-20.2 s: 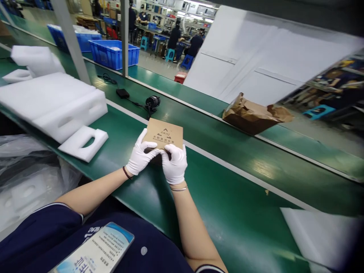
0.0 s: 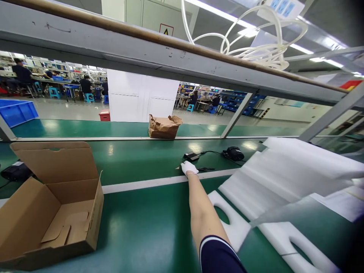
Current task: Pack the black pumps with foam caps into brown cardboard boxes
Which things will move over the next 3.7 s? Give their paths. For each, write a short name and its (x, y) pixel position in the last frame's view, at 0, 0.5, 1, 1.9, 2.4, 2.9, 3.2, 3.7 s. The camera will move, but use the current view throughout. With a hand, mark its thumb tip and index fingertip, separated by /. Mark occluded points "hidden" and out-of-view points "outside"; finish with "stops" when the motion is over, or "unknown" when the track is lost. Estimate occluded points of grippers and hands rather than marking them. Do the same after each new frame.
black pump: (234, 154) (234, 154) (234, 154) (195, 164) (189, 161) (185, 155) (160, 214) hidden
black power adapter with cable: (192, 157) (147, 162) outside hidden hidden hidden outside outside
right hand: (180, 162)/(183, 164) (145, 163)/(143, 168) unknown

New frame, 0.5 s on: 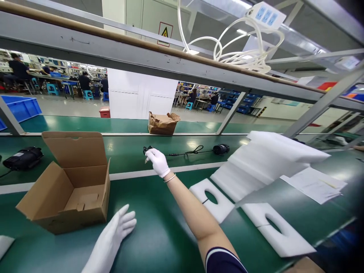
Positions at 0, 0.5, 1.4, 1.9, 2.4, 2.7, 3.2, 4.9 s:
black pump: (221, 149) (221, 149) (191, 155) (185, 153) (182, 147) (160, 181) outside hidden
black power adapter with cable: (148, 152) (154, 238) hidden hidden hidden outside stops
white foam cap with hole: (212, 199) (212, 199) (212, 199) (212, 199) (212, 199) (212, 199) (212, 199) outside
left hand: (115, 211)/(126, 206) (159, 195)/(170, 210) (148, 269)/(147, 272) unknown
right hand: (147, 152)/(145, 156) outside (184, 155)/(197, 155) (178, 147)/(188, 153) (187, 148)/(179, 150) (173, 176)/(155, 173) (150, 208)/(155, 211) outside

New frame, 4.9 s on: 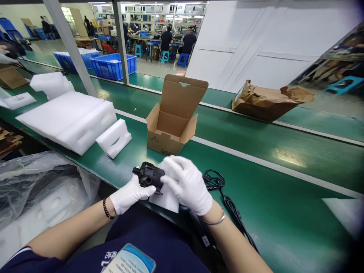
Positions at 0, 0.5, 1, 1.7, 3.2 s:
black pump: (150, 177) (144, 174) (141, 172) (150, 176) (149, 177)
white foam cap with hole: (167, 196) (168, 171) (164, 165) (167, 178) hidden
white foam cap with hole: (114, 138) (116, 138) (129, 168) (133, 170) (136, 181)
left hand: (159, 187)/(152, 169) (120, 139)/(118, 125) (133, 167)/(142, 160) (142, 165)/(137, 149) (169, 161)/(171, 158)
right hand: (161, 176)/(162, 162) (146, 184)/(142, 185) (134, 180)/(135, 181) (182, 172)/(179, 174) (151, 181)/(156, 179)

